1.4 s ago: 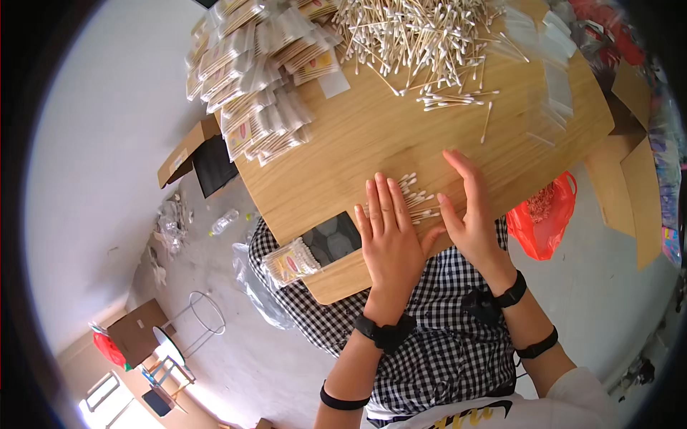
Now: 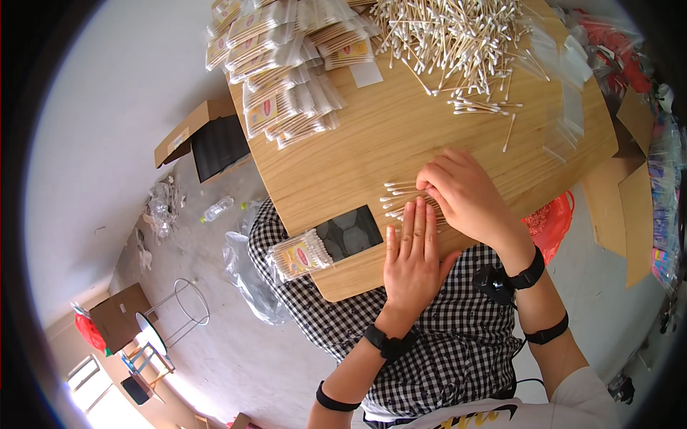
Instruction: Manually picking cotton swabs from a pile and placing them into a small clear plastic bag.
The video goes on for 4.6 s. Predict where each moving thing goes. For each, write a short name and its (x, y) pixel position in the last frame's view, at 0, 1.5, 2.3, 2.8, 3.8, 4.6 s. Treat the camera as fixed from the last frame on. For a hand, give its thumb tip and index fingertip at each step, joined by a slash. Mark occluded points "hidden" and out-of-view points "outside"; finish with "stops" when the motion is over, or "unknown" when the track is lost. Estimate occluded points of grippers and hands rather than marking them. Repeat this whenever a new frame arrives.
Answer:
right hand: (433, 196)/(433, 189) (429, 174)/(427, 174) (474, 194)/(470, 180) (446, 210)/(440, 197) (454, 205)/(457, 179) (459, 155)/(431, 124)

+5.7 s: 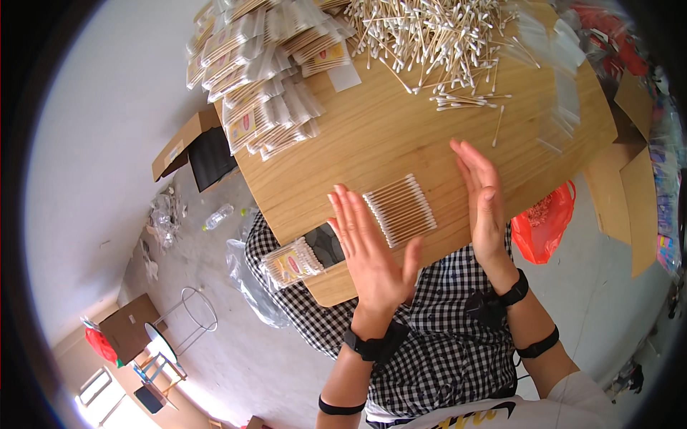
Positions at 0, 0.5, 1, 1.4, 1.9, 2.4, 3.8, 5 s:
row of cotton swabs: (399, 210) (409, 205) hidden hidden hidden hidden hidden (415, 215)
small bunch of a few cotton swabs: hidden hidden hidden hidden hidden hidden (402, 185) (399, 169)
left hand: (423, 235)/(349, 193) (442, 230)/(386, 185) unknown
right hand: (495, 192)/(466, 143) (456, 202)/(452, 216) (449, 205)/(446, 219) (451, 201)/(443, 214) (452, 198)/(442, 207) (453, 196)/(438, 199) (445, 182)/(433, 189) (424, 163)/(427, 161)

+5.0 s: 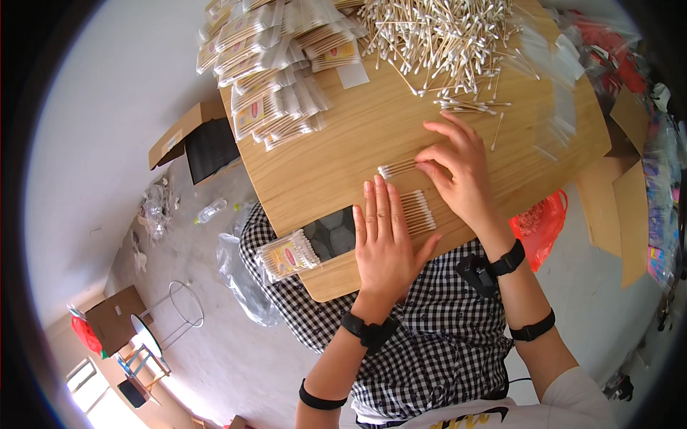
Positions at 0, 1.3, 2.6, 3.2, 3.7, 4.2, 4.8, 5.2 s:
row of cotton swabs: (412, 213) (415, 221) (408, 221) (405, 219) (419, 215) (402, 220) (395, 224) (394, 222)
small bunch of a few cotton swabs: (400, 167) (429, 146) stops
single cotton swab: hidden hidden (401, 165) (398, 174) (427, 151) hidden hidden hidden
left hand: (438, 233)/(388, 186) (439, 244)/(391, 195) (361, 244)/(329, 211) (379, 240)/(346, 197) (453, 247)/(402, 202) (371, 243)/(344, 197) (414, 277)/(410, 266) (378, 279)/(373, 265)
right hand: (424, 164)/(427, 161) (446, 208)/(449, 204) (433, 181)/(432, 177) (436, 193)/(429, 169) (442, 158)/(440, 151) (453, 201)/(429, 172) (386, 185)/(383, 146) (397, 186)/(379, 148)

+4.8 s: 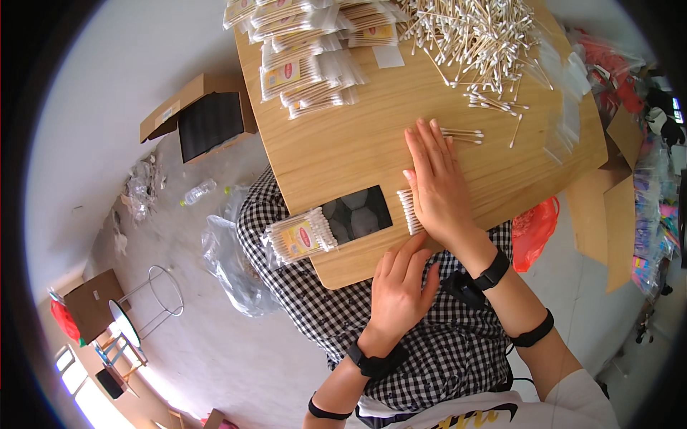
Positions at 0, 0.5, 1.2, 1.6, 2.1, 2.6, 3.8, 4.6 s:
row of cotton swabs: (413, 210) (412, 208) (356, 217) (341, 222) (337, 225) (332, 227) hidden hidden
small clear plastic bag with yellow label: (299, 236) (299, 236) (321, 228) (322, 230) (318, 231) (312, 235) (344, 278) (439, 221)
left hand: (430, 265)/(429, 253) (397, 265)/(396, 250) (286, 198)/(296, 221) (285, 198)/(301, 219) (284, 200)/(295, 224) (319, 251)/(296, 207) (345, 277)/(332, 263) (439, 222)/(437, 208)
right hand: (408, 170)/(411, 129) (418, 171)/(408, 131) (362, 180)/(342, 142) (346, 185)/(328, 148) (320, 190)/(310, 151) (353, 186)/(339, 149) (388, 279)/(349, 244) (466, 211)/(430, 195)

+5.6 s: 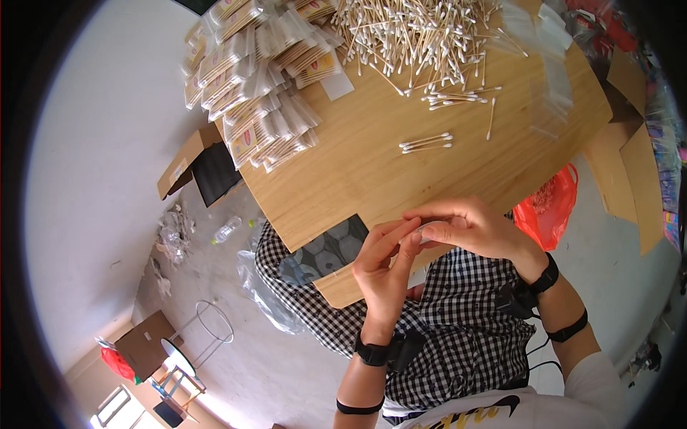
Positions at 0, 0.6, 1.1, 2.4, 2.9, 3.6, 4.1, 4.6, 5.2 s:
left hand: (415, 234)/(414, 220) (406, 234)/(410, 216) (416, 231)/(416, 212) (429, 248)/(424, 222) (421, 231)/(421, 213) (417, 229)/(422, 214) (426, 249)/(422, 225) (420, 240)/(418, 223) (421, 239)/(419, 227)
right hand: (427, 230)/(408, 215) (428, 224)/(407, 211) (439, 218)/(410, 209) (443, 210)/(415, 208) (429, 220)/(415, 198) (441, 221)/(413, 202) (458, 199)/(410, 210) (435, 236)/(426, 222) (438, 229)/(434, 226)

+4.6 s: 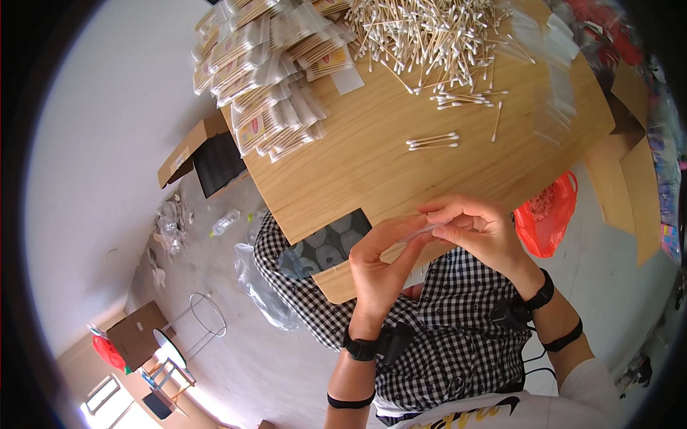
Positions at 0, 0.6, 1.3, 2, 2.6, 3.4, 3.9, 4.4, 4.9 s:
small clear plastic bag with yellow label: (425, 233) (429, 232) (424, 230) (419, 227) (420, 242) (417, 243) (419, 242) (418, 241) (414, 251)
left hand: (422, 237)/(421, 221) (423, 237)/(422, 224) (418, 244)/(416, 232) (420, 246)/(418, 234) (419, 257)/(416, 248) (409, 253)/(408, 239) (402, 254)/(407, 239) (408, 253)/(409, 243) (417, 265)/(396, 239)
right hand: (438, 233)/(429, 220) (440, 227)/(437, 224) (442, 228)/(440, 226) (440, 236)/(443, 235) (439, 231)/(439, 231) (429, 239)/(422, 231) (435, 240)/(421, 227) (435, 238)/(426, 232) (440, 242)/(432, 236)

